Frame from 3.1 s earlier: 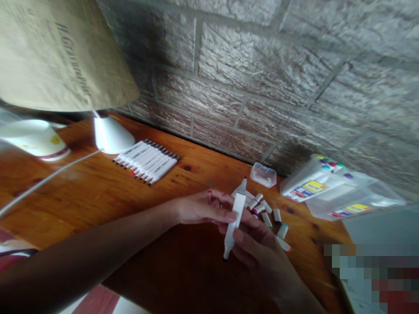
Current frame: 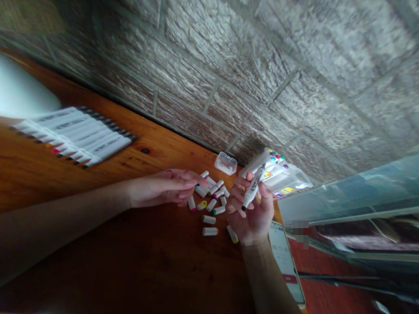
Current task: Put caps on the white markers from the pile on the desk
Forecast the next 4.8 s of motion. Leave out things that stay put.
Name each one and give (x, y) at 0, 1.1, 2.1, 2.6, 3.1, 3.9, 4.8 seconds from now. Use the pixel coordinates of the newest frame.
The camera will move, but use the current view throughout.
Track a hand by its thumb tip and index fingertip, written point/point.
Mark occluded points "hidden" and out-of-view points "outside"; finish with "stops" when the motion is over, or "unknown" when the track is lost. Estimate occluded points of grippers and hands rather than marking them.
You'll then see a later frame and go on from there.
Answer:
white dual-tip marker: (254, 187) (249, 188) (227, 206) (224, 203) (207, 168) (220, 196) (220, 192)
left hand: (194, 182)/(207, 187) (208, 171)/(215, 172) (230, 203)/(235, 201) (229, 191)/(235, 193) (211, 155)/(216, 162) (229, 190)/(231, 195) (228, 194)/(237, 191)
right hand: (258, 183)/(252, 176) (249, 190)/(237, 181) (225, 215)/(213, 203) (225, 205)/(211, 199) (246, 178)/(237, 180) (227, 190)/(218, 203) (224, 194)/(212, 204)

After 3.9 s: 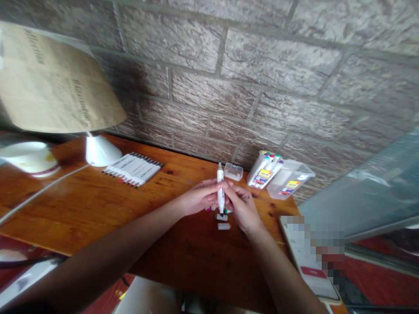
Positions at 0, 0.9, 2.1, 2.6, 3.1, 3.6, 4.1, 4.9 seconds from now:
white dual-tip marker: (221, 189) (220, 187) (209, 168) (212, 177) (220, 180) (246, 171) (249, 170) (251, 170)
left hand: (225, 183)/(230, 188) (223, 185)/(234, 185) (210, 163)/(218, 166) (219, 170)/(224, 173) (227, 179)/(231, 183) (229, 199)/(226, 200) (230, 203)/(228, 200) (231, 205)/(232, 202)
right hand: (224, 184)/(222, 196) (222, 187)/(217, 197) (244, 173)/(237, 180) (232, 179)/(228, 183) (220, 192)/(226, 192) (246, 171)/(245, 177) (249, 171)/(249, 176) (251, 171)/(249, 173)

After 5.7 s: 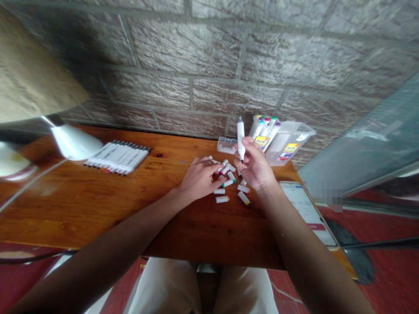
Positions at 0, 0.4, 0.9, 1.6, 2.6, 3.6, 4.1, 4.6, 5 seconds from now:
white dual-tip marker: (241, 140) (242, 139) (251, 141) (248, 147) (249, 153) stops
white marker cap: (219, 173) (219, 172) (208, 150) (207, 149) (205, 145) (203, 144) (204, 144) (206, 144) (208, 146)
left hand: (226, 177)/(225, 173) (225, 178)/(225, 178) (211, 147)/(212, 146) (207, 144)/(206, 147) (204, 142)/(206, 140) (203, 142)/(206, 137) (203, 145)/(207, 137) (204, 145)/(206, 138) (204, 146)/(205, 142)
right hand: (243, 137)/(245, 144) (243, 139)/(244, 135) (253, 139)/(250, 127) (235, 144)/(234, 145) (235, 150)/(234, 152) (235, 148)/(235, 154) unknown

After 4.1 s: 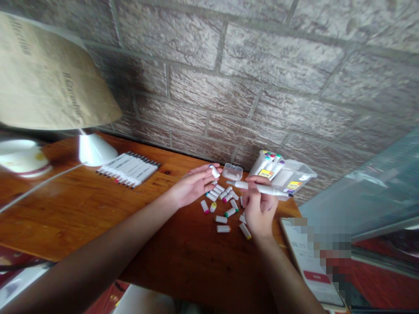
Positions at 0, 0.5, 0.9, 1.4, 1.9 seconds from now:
white dual-tip marker: (257, 188) (257, 189) (256, 189) (249, 181) (248, 183)
white marker cap: (215, 172) (216, 172) (218, 173) (223, 179) (224, 187)
left hand: (214, 173)/(218, 165) (214, 173)/(217, 166) (215, 173)/(215, 169) (219, 179)/(219, 180) (226, 189)/(225, 187)

